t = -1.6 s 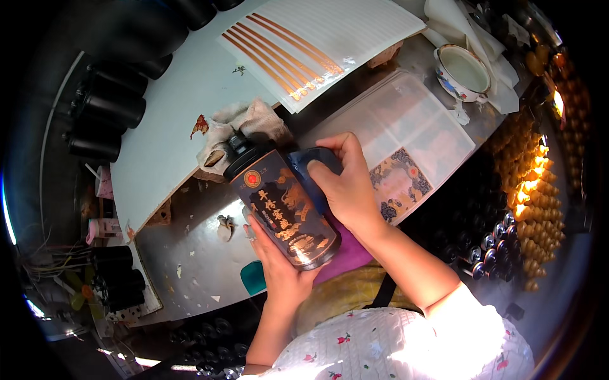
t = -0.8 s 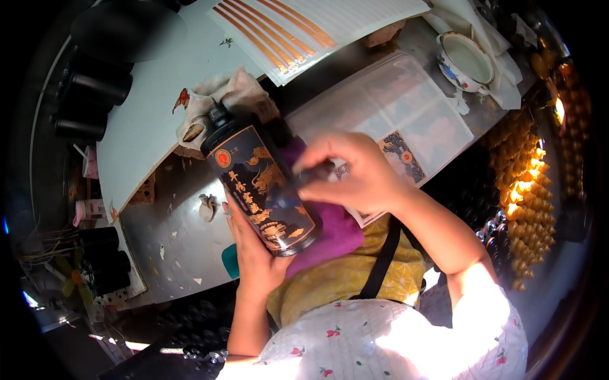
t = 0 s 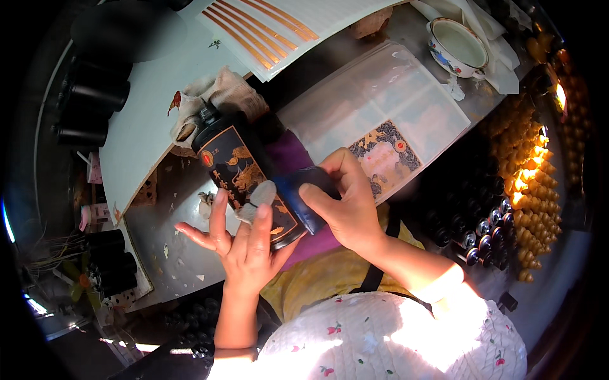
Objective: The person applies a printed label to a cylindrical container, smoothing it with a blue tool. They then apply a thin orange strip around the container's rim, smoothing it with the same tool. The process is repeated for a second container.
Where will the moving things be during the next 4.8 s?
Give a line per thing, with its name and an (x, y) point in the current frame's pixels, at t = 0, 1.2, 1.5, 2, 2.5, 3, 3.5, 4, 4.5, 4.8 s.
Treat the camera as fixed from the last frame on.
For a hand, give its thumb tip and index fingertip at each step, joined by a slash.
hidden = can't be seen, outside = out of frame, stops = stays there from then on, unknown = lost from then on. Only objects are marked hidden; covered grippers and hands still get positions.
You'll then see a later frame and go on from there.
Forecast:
black cylindrical bottle: (248, 180) (267, 168) (266, 170) (271, 165) (269, 168) (254, 176) (249, 181) (257, 176) (261, 171) (257, 175)
blue squeegee: (306, 195) (223, 109) (267, 193) (206, 115) (290, 250) (329, 197) (328, 206) (325, 229) stops
black and gold printed label: (247, 180) (273, 173) (279, 172) (285, 166) (278, 171) (262, 178) (254, 184) (263, 179) stops
left hand: (295, 228)/(266, 199) (295, 224)/(245, 195) (300, 233)/(247, 201) (309, 224)/(244, 192) (301, 226)/(241, 190) (289, 236)/(227, 184) (247, 224)/(224, 173) (247, 189)/(222, 143) (277, 192)/(255, 147) (255, 177)/(238, 134)
right hand: (301, 187)/(316, 176) (228, 130)/(218, 110) (267, 199)/(251, 191) (206, 124)/(193, 111) (303, 257)/(293, 252) (325, 210)/(338, 193) (330, 203)/(333, 172) (301, 220)/(293, 159) (304, 224)/(297, 157) (302, 221)/(291, 154)

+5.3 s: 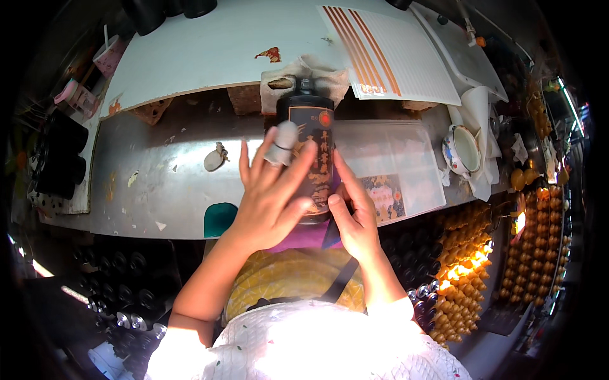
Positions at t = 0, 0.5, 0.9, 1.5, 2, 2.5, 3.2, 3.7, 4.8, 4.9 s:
black and gold printed label: (310, 161) (297, 162) (296, 162) (299, 163) (297, 164) (296, 162) (307, 174) (315, 169) stops
left hand: (315, 203)/(309, 146) (302, 220)/(263, 149) (301, 220)/(262, 150) (299, 219)/(269, 154) (296, 218)/(268, 156) (294, 218)/(267, 156) (301, 232)/(274, 168) (282, 219)/(278, 169) (291, 219)/(279, 166) (291, 219)/(279, 166)
right hand: (328, 196)/(338, 155) (332, 206)/(331, 175) (324, 207)/(324, 176) (328, 206)/(325, 179) (326, 208)/(323, 180) (325, 210)/(323, 180) (335, 204)/(328, 177) (336, 201)/(331, 173) stops

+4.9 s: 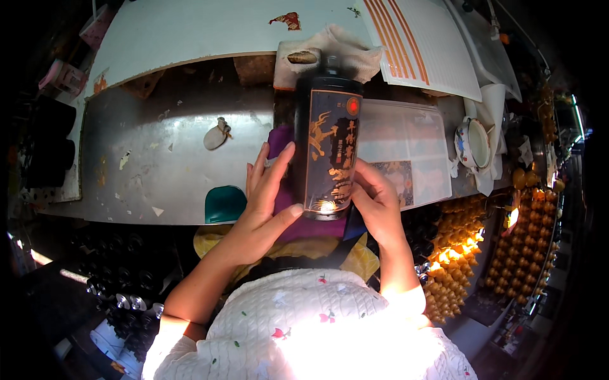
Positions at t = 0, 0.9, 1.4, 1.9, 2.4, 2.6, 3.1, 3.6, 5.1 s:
black cylindrical bottle: (327, 145) (326, 143) (322, 144) (303, 148) (282, 146) (281, 151) (362, 143) (362, 143) (318, 138)
blue squeegee: (357, 220) (389, 211) (410, 204) (524, 76) (498, 68) (489, 66) (480, 126) (407, 183) (429, 232)
black and gold printed label: (332, 152) (328, 152) (380, 131) (520, 78) (493, 58) (483, 52) (460, 67) (360, 118) (395, 191)
left hand: (303, 209)/(291, 148) (311, 215)/(308, 206) (332, 224)/(325, 177) (311, 218)/(311, 177) (283, 199)/(290, 190) (279, 199)/(285, 185) (336, 95)/(377, 106) (354, 153)/(343, 81) (319, 212)/(284, 132)
right hand: (348, 185)/(343, 154) (334, 220)/(350, 183) (416, 163)/(421, 163) (535, 66)/(535, 67) (465, 53)/(464, 52) (486, 47)/(486, 45) (472, 69)/(471, 54) (402, 137)/(393, 87) (429, 201)/(440, 196)

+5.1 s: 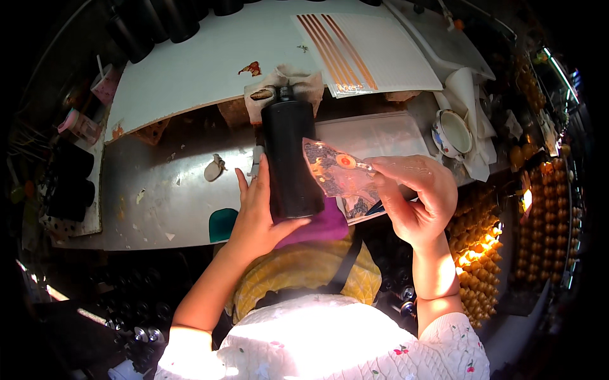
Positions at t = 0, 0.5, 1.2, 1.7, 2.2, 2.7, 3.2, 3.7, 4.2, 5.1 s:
blue squeegee: (385, 202) (345, 181) (329, 160) (336, 158) (329, 181) (332, 174) (339, 184) (342, 187) (343, 185) (343, 181)
black and gold printed label: (341, 173) (303, 174) (294, 164) (292, 161) (297, 165) (301, 167) (302, 170) (299, 169) (303, 170) (295, 168)
left hand: (306, 222)/(260, 154) (278, 148)/(275, 138) (272, 123)/(262, 110) (261, 137)/(249, 118) (297, 189)/(263, 136) (306, 226)/(266, 170) (306, 246)/(270, 187) (291, 219)/(267, 171) (302, 212)/(275, 158) (313, 237)/(258, 153)
right hand: (382, 178)/(377, 164) (329, 142)/(324, 119) (313, 124)/(314, 108) (324, 125)/(328, 102) (307, 184)/(318, 120) (310, 193)/(325, 125) (320, 213)/(327, 131) (324, 213)/(322, 129) (323, 216)/(323, 132) (317, 195)/(326, 121)

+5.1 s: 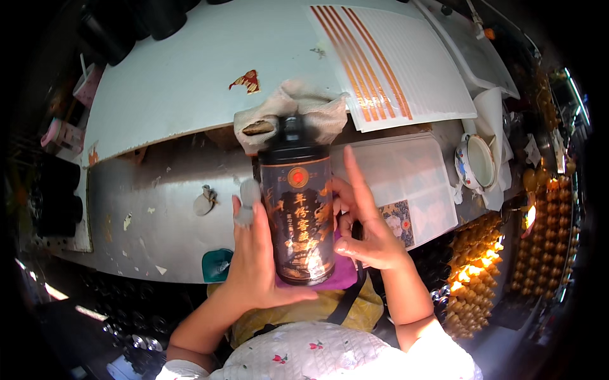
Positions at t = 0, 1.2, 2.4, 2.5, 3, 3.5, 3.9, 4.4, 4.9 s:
blue squeegee: (357, 237) (347, 275) (348, 277) (349, 279) (336, 270) (332, 275) (347, 280) (350, 279) (337, 273)
left hand: (317, 291)/(255, 199) (297, 260)/(254, 197) (267, 250)/(258, 179) (268, 257)/(259, 177) (290, 242)/(262, 150) (284, 232)/(262, 145) (278, 262)/(251, 176) (264, 253)/(249, 180) (307, 252)/(288, 183)
right hand: (325, 252)/(341, 155) (316, 256)/(330, 180) (315, 254)/(323, 189) (316, 255)/(326, 185) (303, 233)/(330, 157) (299, 239)/(327, 161) (313, 252)/(333, 176) (316, 260)/(330, 179) (309, 240)/(324, 169)

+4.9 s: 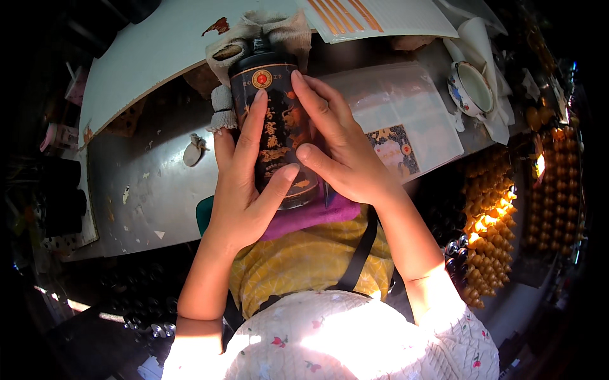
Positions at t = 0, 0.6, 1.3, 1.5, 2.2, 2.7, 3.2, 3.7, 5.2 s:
blue squeegee: (329, 192) (328, 182) (334, 142) (333, 139) (326, 203) (325, 208) (340, 212) (335, 199) (348, 211)
left hand: (294, 173)/(261, 99) (301, 167)/(258, 91) (302, 177)/(249, 85) (305, 157)/(243, 69) (270, 152)/(219, 92) (256, 161)/(228, 105) (279, 209)/(235, 142) (275, 201)/(225, 120) (244, 193)/(233, 132)
right hand: (292, 156)/(295, 80) (297, 129)/(302, 63) (288, 68)/(277, 94) (288, 64)/(275, 94) (284, 159)/(301, 76) (288, 166)/(311, 78) (304, 173)/(321, 96) (299, 161)/(317, 77) (323, 171)/(314, 134)

